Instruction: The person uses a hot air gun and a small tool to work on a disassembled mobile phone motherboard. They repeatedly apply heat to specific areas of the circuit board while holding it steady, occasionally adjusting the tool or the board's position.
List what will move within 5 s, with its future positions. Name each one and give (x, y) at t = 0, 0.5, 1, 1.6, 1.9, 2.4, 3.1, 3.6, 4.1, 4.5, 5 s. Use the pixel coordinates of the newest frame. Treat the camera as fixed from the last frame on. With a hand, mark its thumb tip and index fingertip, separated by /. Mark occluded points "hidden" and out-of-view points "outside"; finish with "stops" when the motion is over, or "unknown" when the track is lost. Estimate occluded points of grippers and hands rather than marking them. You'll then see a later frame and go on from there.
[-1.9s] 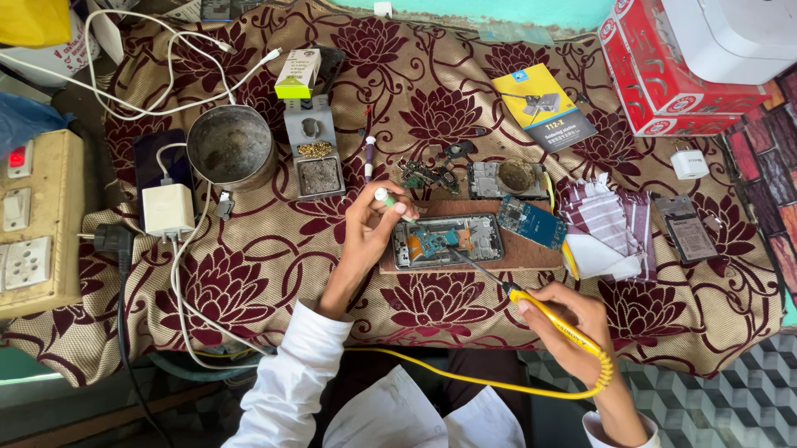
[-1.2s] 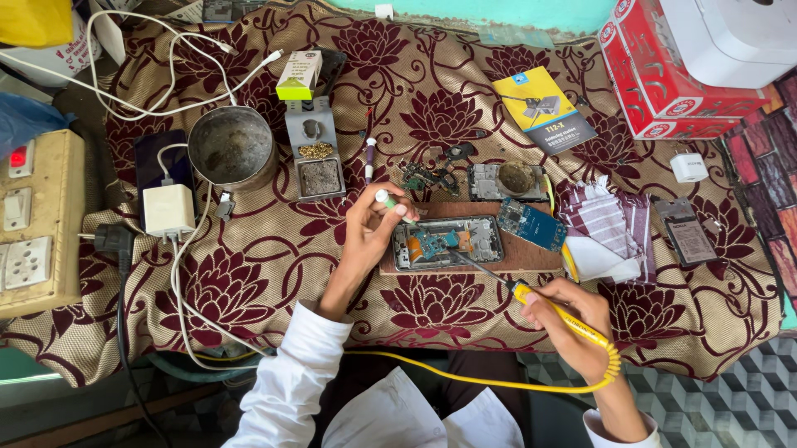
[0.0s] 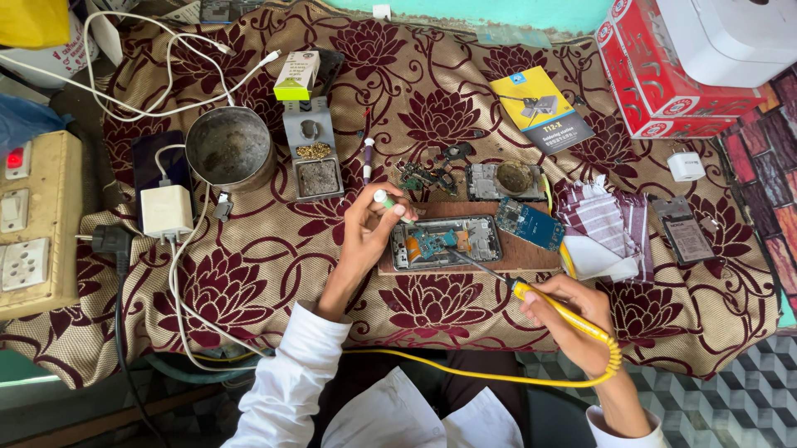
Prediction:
yellow soldering iron: (538, 299) (533, 301) (532, 302) (532, 307) (532, 308) (527, 315) (529, 301) (518, 269) (523, 262) (526, 267) (544, 291)
right hand: (530, 299)/(527, 299) (527, 297)/(522, 298) (525, 309)/(527, 297) (524, 309)/(526, 303) (524, 311)/(526, 308) (516, 322)/(521, 305) (520, 298)/(522, 310) (502, 276)/(515, 277) (506, 260)/(525, 272) (512, 272)/(529, 280) (543, 287)/(538, 292)

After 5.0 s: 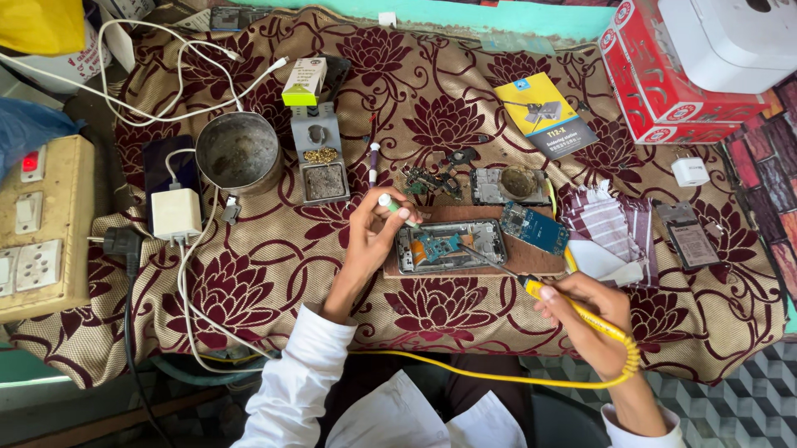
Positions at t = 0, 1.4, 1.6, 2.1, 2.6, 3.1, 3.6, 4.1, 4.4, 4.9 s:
yellow soldering iron: (548, 296) (534, 314) (532, 317) (508, 334) (522, 325) (523, 325) (524, 325) (526, 323) stops
right hand: (547, 292)/(542, 297) (526, 314)/(526, 309) (526, 316)/(527, 313) (501, 336)/(503, 322) (519, 325)/(521, 323) (518, 326)/(520, 317) (519, 324)/(523, 317) (522, 324)/(524, 316) (524, 319)/(523, 323) (522, 317)/(520, 316)

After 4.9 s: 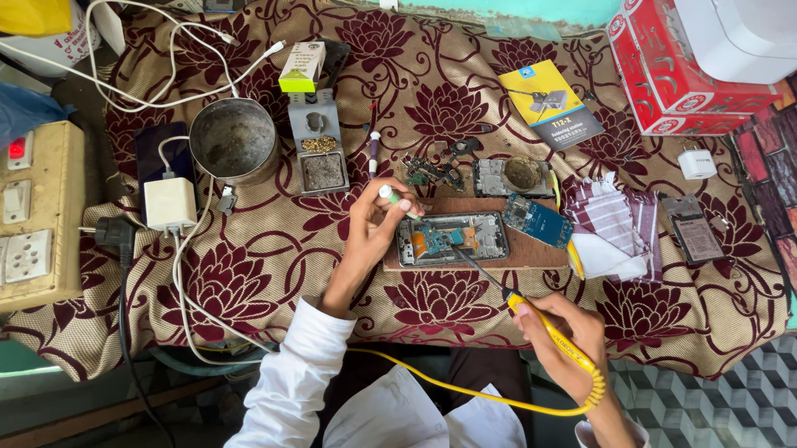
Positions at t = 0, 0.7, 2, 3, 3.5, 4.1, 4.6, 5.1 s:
yellow soldering iron: (528, 312) (543, 300) (539, 303) (538, 302) (535, 304) (535, 304) (541, 306) (558, 316)
small green and white screwdriver: (398, 202) (398, 201) (398, 201) (382, 194) (424, 213) (516, 360) hidden hidden
left hand: (408, 202)/(409, 191) (406, 203)/(407, 190) (407, 203)/(406, 189) (391, 190)/(390, 183) (443, 213)/(445, 202) (557, 414)/(515, 359) (586, 224)/(604, 213) (601, 233)/(627, 232)
right hand: (525, 311)/(523, 310) (544, 293)/(535, 305) (537, 300)/(532, 301) (535, 300)/(530, 300) (527, 306)/(526, 301) (530, 303)/(534, 303) (535, 307)/(535, 302) (539, 308)/(538, 297)

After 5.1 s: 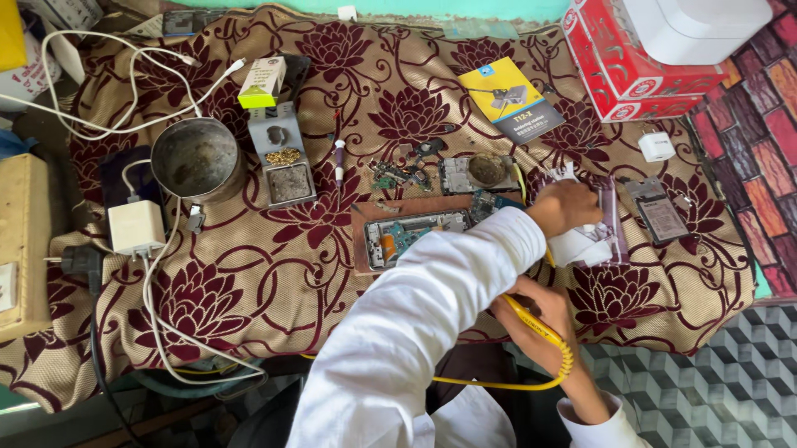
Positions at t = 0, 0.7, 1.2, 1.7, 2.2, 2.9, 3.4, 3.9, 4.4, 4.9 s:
yellow soldering iron: (516, 307) (501, 301) (498, 304) (499, 300) (500, 300) (500, 300) (501, 300) (502, 298) (505, 298) (526, 314)
small green and white screwdriver: hidden (525, 42) hidden hidden hidden hidden outside (304, 228) (583, 137) (644, 205)
purple and white striped cloth: (583, 224) (558, 76) (382, 60) hidden hidden outside (447, 398) (342, 190) (595, 152) (650, 221)
left hand: (564, 222)/(589, 220) (529, 46)/(518, 2) (309, 12)/outside (298, 294)/(303, 248) (356, 353)/(358, 306) (367, 420)/(364, 368) (370, 434)/(362, 387) (336, 221)/(311, 178) (591, 155)/(588, 114) (638, 210)/(654, 183)
right hand: (497, 302)/(495, 290) (490, 303)/(491, 295) (489, 306)/(492, 301) (493, 301)/(490, 297) (494, 299)/(492, 297) (496, 299)/(495, 294) (485, 340)/(497, 305) (494, 302)/(496, 294) (496, 302)/(499, 293) (504, 305)/(506, 297)

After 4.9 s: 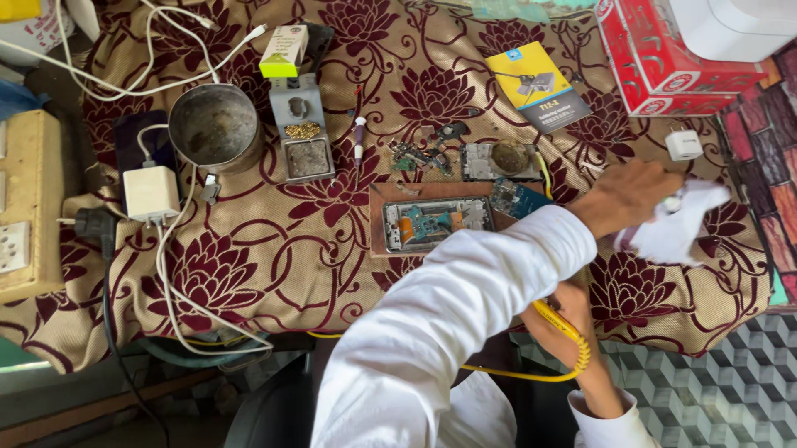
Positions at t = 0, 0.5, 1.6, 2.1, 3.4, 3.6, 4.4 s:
yellow soldering iron: (540, 306) (522, 292) (515, 291) (513, 285) (526, 258) (525, 258) (521, 264)
small green and white screwdriver: (667, 204) (602, 70) (377, 201) (387, 197) stops
purple and white striped cloth: (673, 221) (606, 265) stops
left hand: (660, 209)/(680, 183) (663, 70)/(633, 106) (372, 180)/(372, 210) (388, 175)/(381, 202) (394, 175)/(383, 203) stops
right hand: (518, 296)/(521, 288) (511, 294)/(515, 284) (506, 294)/(510, 284) (507, 288)/(509, 281) (519, 254)/(523, 266) (516, 258)/(518, 262) (515, 266)/(512, 267)

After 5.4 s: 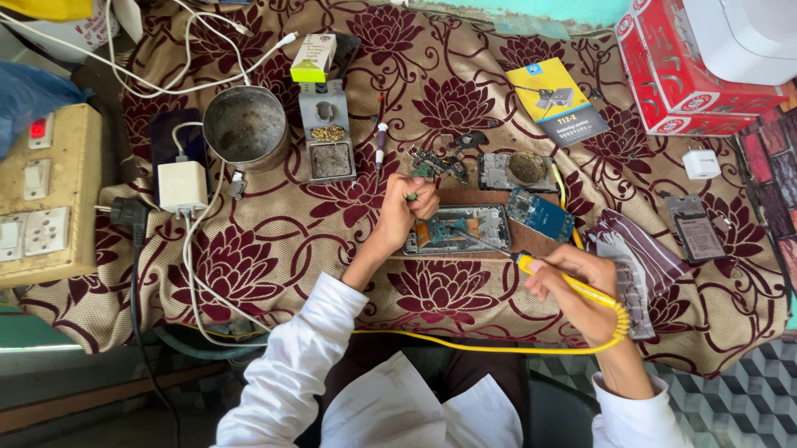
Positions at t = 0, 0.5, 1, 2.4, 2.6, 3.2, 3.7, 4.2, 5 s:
yellow soldering iron: (542, 270) (553, 283) (547, 286) (531, 298) (532, 298) (531, 297) (538, 294) (555, 260) (556, 260)
right hand: (536, 267)/(533, 275) (551, 285)/(551, 275) (545, 286)/(544, 278) (525, 301)/(532, 287) (524, 300)/(530, 287) (524, 299)/(529, 286) (537, 293)/(534, 294) (552, 255)/(554, 266) (553, 254)/(556, 271)

